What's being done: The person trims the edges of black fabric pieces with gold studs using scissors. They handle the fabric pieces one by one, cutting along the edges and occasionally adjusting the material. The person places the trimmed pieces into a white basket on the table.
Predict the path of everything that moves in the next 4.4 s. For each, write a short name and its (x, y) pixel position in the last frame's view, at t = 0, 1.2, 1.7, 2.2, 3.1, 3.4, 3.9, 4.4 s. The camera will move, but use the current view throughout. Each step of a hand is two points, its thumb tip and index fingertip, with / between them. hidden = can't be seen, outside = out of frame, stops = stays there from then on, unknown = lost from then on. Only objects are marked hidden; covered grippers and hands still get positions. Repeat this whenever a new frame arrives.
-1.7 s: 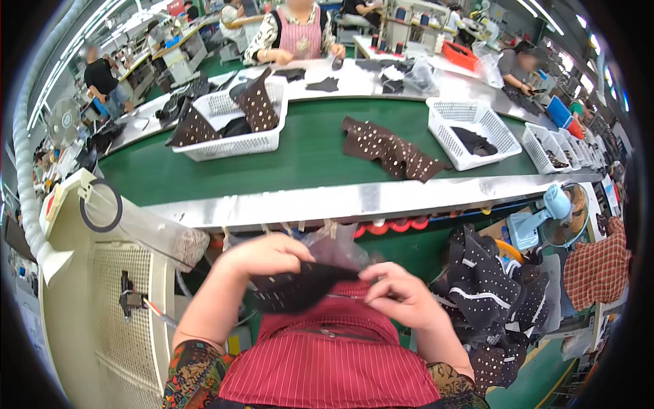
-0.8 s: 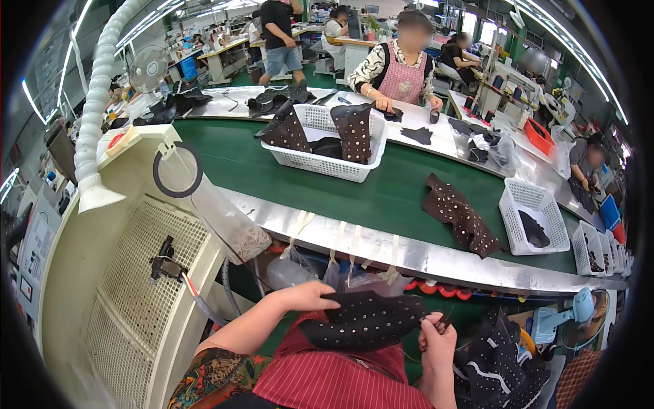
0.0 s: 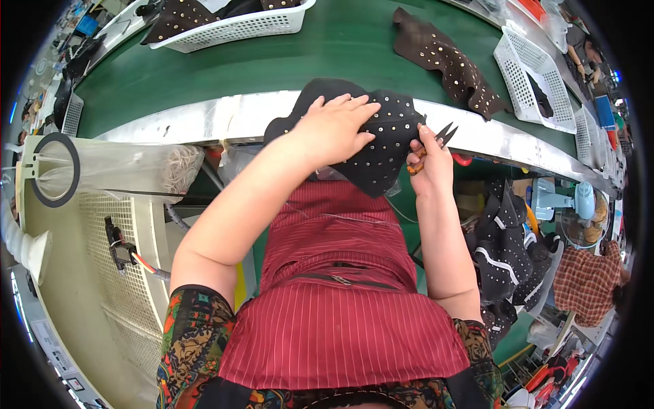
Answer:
black studded fabric piece: (376, 141) (360, 137) (356, 136) (346, 140) (351, 134) (350, 134) (354, 135) (360, 137)
small thread snips: (433, 145) (395, 87) (363, 83) (334, 91) (380, 90) (380, 93) (379, 97) (369, 96)
thin black tape strip: (184, 195) (211, 189) (199, 184) (191, 186) (196, 181) (197, 178) (202, 175) hidden
left hand: (367, 135)/(374, 104) (336, 149)/(336, 115) (325, 137)/(326, 115) (323, 138)/(316, 113) (321, 138)/(316, 114) (329, 140)/(318, 105) (338, 139)/(339, 105) (344, 140)/(343, 105)
right hand: (423, 127)/(422, 127) (379, 85)/(380, 86) (348, 92)/(350, 97) (324, 101)/(331, 104) (363, 101)/(371, 107) stops

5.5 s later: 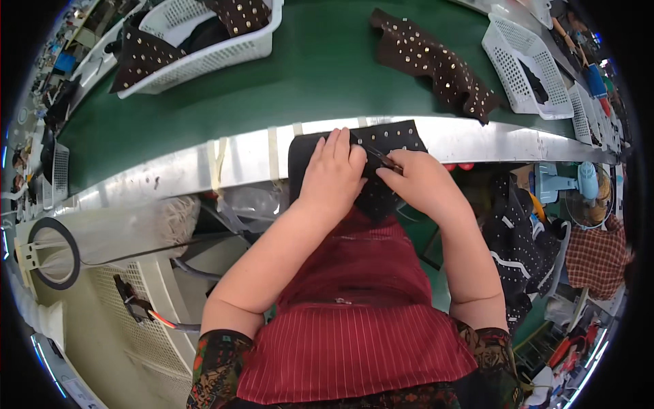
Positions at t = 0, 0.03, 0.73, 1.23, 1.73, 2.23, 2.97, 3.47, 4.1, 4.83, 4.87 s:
black studded fabric piece: (370, 164) (370, 164) (367, 165) (366, 166) (372, 165) (326, 172) (331, 168) (330, 171) (393, 166) (393, 191) (392, 195)
small thread snips: (384, 160) (386, 162) (418, 116) (411, 117) (397, 113) (399, 111) (420, 115) (418, 109) (415, 108) (421, 160) (419, 165)
thin black tape strip: (194, 241) (197, 240) (216, 230) (220, 230) (224, 228) (226, 226) (236, 221) (241, 223) (234, 224) (218, 250) (215, 252)
left hand: (360, 178)/(355, 149) (361, 177)/(356, 149) (348, 180)/(344, 156) (347, 174)/(349, 140) (350, 178)/(363, 133) (388, 181)/(375, 133) (393, 179)/(384, 126) (403, 176)/(384, 126) (398, 131)/(391, 113) (386, 147)/(382, 144) (383, 152)/(378, 148)
right hand: (384, 168)/(394, 168) (388, 176)/(399, 175) (395, 121)/(401, 128) (393, 123)/(403, 128) (389, 121)/(401, 123) (390, 121)/(401, 120) (405, 126)/(409, 133) (408, 117)/(415, 119) (407, 116)/(412, 119) (411, 169)/(413, 154) (409, 178)/(413, 163)

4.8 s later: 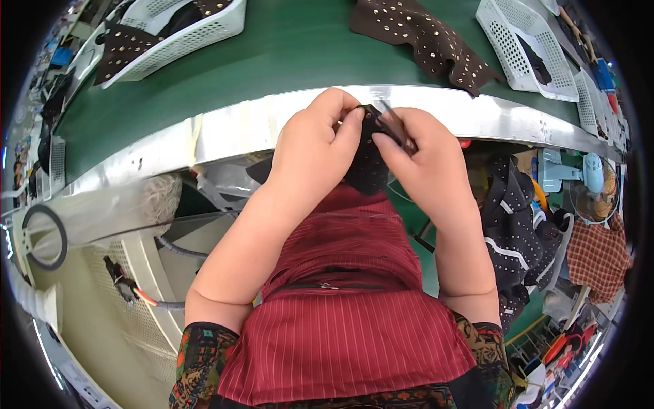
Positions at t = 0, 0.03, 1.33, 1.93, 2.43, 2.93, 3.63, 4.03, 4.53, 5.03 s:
black studded fabric piece: (365, 164) (362, 167) (530, 206) (353, 107) (327, 138) (315, 153) (365, 155) (407, 221) (330, 184) (283, 156)
small thread snips: (396, 129) (393, 135) (520, 232) (508, 229) (413, 157) (453, 117) (468, 257) (457, 168) (437, 113) (312, 84)
thin black tape strip: (179, 224) (175, 226) (233, 141) (424, 95) (329, 96) (389, 148) (416, 176) (382, 139) (326, 163) (253, 154)
left hand: (355, 115)/(352, 112) (350, 119)/(346, 116) (547, 133)/(548, 122) (321, 16)/(311, 22) (290, 97)/(287, 105) (244, 130)/(257, 132) (335, 81)/(330, 85) (384, 168)/(377, 164) (284, 136)/(295, 138) (213, 155)/(223, 151)
right hand: (384, 139)/(388, 123) (382, 148)/(387, 133) (515, 230)/(518, 227) (493, 228)/(500, 213) (396, 160)/(419, 121) (428, 119)/(445, 101) (453, 270)/(449, 255) (438, 178)/(424, 159) (407, 118)/(410, 87) (298, 93)/(298, 76)

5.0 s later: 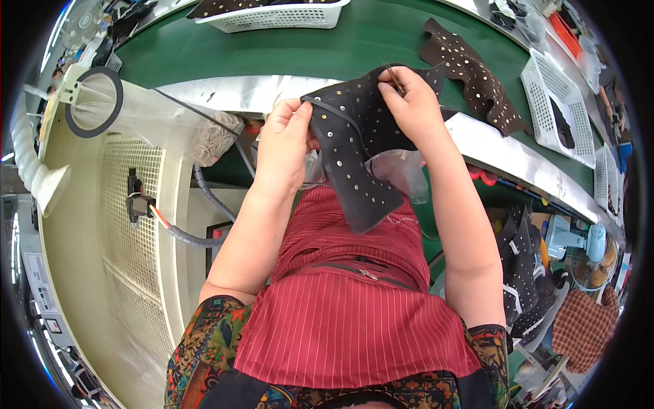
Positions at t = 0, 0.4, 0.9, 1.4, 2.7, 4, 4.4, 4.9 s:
black studded fabric piece: (360, 128) (354, 120) (384, 125) (363, 124) (364, 123) (369, 120) (364, 125) (366, 135)
small thread snips: (396, 84) (438, 102) (496, 108) (375, 99) (383, 90) (388, 84) (372, 93) (367, 101)
thin black tape strip: (339, 115) (323, 115) (355, 111) (224, 122) (225, 115) (229, 113) (225, 113) (221, 116)
left hand: (306, 103)/(315, 103) (287, 98)/(293, 98) (325, 92)/(333, 94) (343, 94)/(346, 93) (343, 94)/(349, 91) (334, 91)/(342, 92) (332, 100)/(338, 97) (344, 117)/(346, 113)
right hand: (385, 87)/(387, 75) (417, 101)/(431, 93) (473, 111)/(479, 111) (364, 108)/(368, 96) (362, 93)/(365, 93) (370, 89)/(376, 88) (362, 98)/(367, 97) (358, 109)/(363, 109)

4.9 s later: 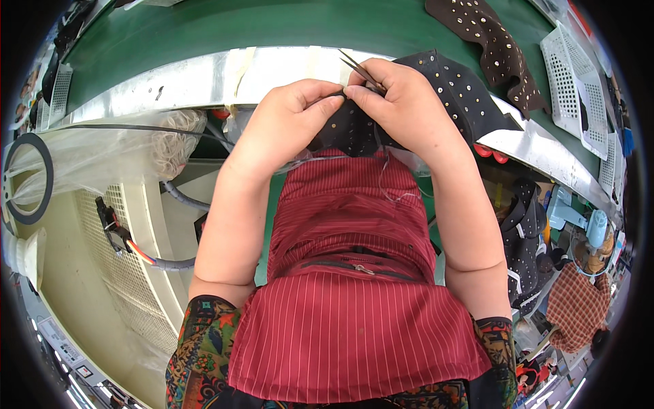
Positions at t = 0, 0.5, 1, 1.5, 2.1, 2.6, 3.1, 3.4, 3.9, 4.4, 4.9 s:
black studded fabric piece: (368, 125) (369, 124) (379, 98) (381, 114) (380, 114) (367, 120) (369, 122) (374, 122) (380, 120) (377, 128) (375, 130)
small thread snips: (368, 77) (392, 84) (385, 111) (431, 66) (406, 58) (375, 65) (384, 65) (377, 62) (373, 61) (357, 66) (359, 73)
thin black tape strip: (169, 130) (170, 130) (171, 130) (172, 129) (178, 129) (179, 130) (186, 133) (184, 132) (175, 129) stops
left hand: (337, 102)/(339, 92) (339, 101)/(348, 89) (337, 96)/(348, 83) (333, 98)/(343, 85) (327, 101)/(337, 87) (318, 117)/(329, 103) (320, 121)/(329, 109) (321, 120)/(329, 111) (331, 110)/(333, 116) (341, 113)/(344, 113) (344, 114)/(346, 118)
right hand: (356, 90)/(363, 87) (381, 105)/(387, 87) (378, 128)/(391, 128) (401, 78)/(413, 72) (385, 68)/(395, 66) (367, 81)/(375, 75) (367, 82)/(376, 79) (364, 82)/(376, 77) (362, 80)/(372, 75) (356, 92)/(366, 83) (356, 97)/(366, 89)

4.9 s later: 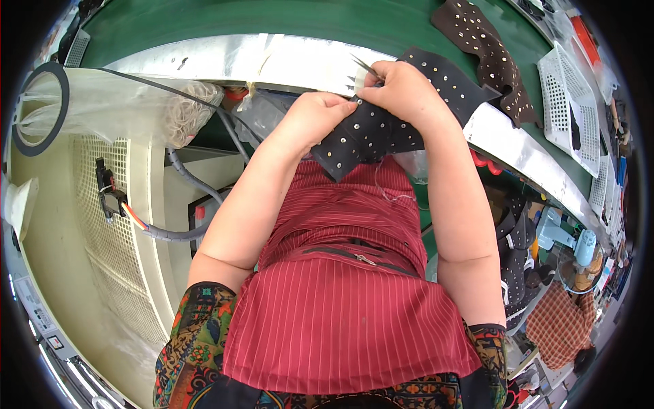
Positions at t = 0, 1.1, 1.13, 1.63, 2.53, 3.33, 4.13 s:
black studded fabric piece: (380, 125) (400, 197) (401, 199) (398, 210) (384, 213) (354, 175) (343, 34)
small thread snips: (371, 72) (482, 157) (482, 157) (453, 149) (462, 159) (412, 168) (436, 216)
thin black tape strip: (194, 97) (183, 132) (184, 134) (187, 134) (168, 135) (153, 115) (325, 170)
left hand: (353, 107)/(354, 112) (376, 177)/(395, 148) (377, 180)/(396, 150) (364, 195)/(391, 161) (352, 199)/(379, 165) (342, 133)/(345, 117) (316, 2)/outside
right hand: (366, 92)/(375, 87) (448, 167)/(460, 158) (449, 167)/(460, 158) (434, 165)/(440, 152) (427, 178)/(433, 175) (385, 184)/(388, 146) (429, 219)/(439, 219)

